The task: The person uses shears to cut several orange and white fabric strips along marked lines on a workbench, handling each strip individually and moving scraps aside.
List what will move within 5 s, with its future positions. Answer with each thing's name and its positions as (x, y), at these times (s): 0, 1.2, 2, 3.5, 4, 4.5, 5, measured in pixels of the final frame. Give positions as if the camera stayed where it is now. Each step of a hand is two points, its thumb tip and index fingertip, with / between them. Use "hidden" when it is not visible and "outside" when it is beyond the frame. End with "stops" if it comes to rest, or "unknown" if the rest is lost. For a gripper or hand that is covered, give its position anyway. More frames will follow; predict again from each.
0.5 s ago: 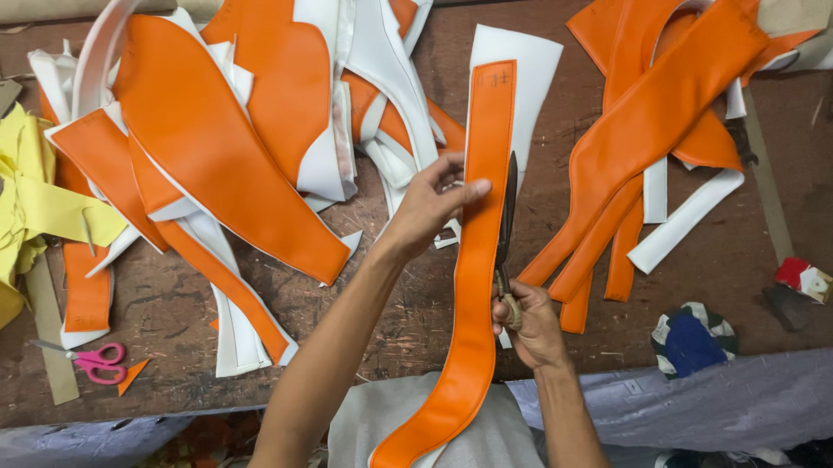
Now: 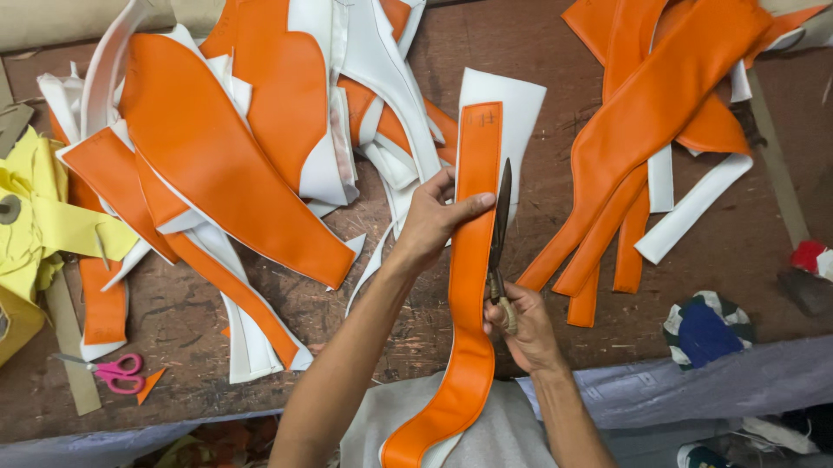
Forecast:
large metal shears: (498, 257) (500, 254) (511, 249) (501, 282) (503, 284) (503, 282) (506, 277)
long orange strip with white backing: (469, 296) (472, 306) (473, 316) (393, 268) (392, 279) (389, 287) (388, 285)
left hand: (488, 197)/(482, 180) (491, 226)/(486, 208) (495, 254)/(493, 234) (441, 194)/(441, 185) (453, 235)/(454, 212) (455, 241)/(457, 218) (458, 241)/(459, 219)
right hand: (489, 309)/(481, 297) (492, 302)/(487, 291) (501, 294)/(494, 281) (498, 338)/(492, 321) (504, 343)/(495, 327) (506, 340)/(497, 327) (507, 334)/(501, 326)

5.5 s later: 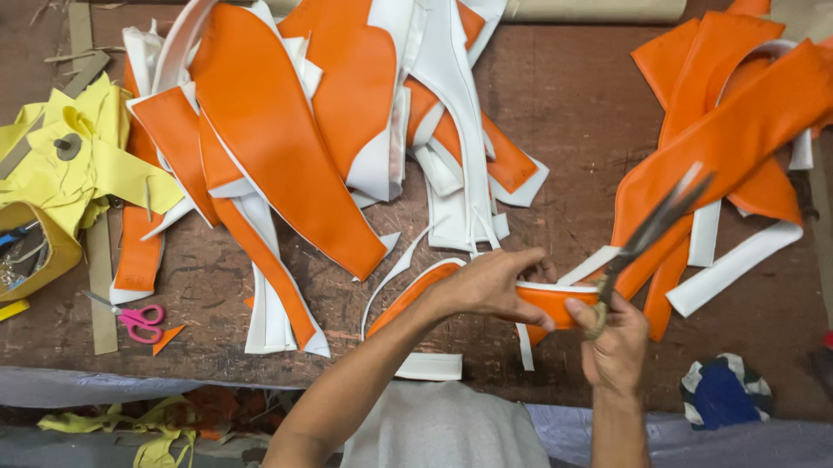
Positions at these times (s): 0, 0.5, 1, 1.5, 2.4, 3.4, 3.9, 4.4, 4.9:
large metal shears: (631, 250) (823, 342) (548, 237) (520, 282) (519, 342) (519, 331) (519, 332) (519, 329) (522, 325)
long orange strip with white backing: (432, 277) (554, 283) (449, 163) (424, 164) (425, 172) (426, 165) (437, 177) (443, 181) (446, 177)
left hand: (543, 324)/(540, 281) (460, 293)/(480, 254) unknown
right hand: (576, 308)/(587, 287) (777, 324)/(798, 333) (520, 269)/(525, 268) (505, 317)/(505, 313) (527, 391)/(523, 390) (524, 374)/(519, 377) (523, 377)/(520, 376) (523, 371)/(520, 368) (524, 367)/(521, 363)

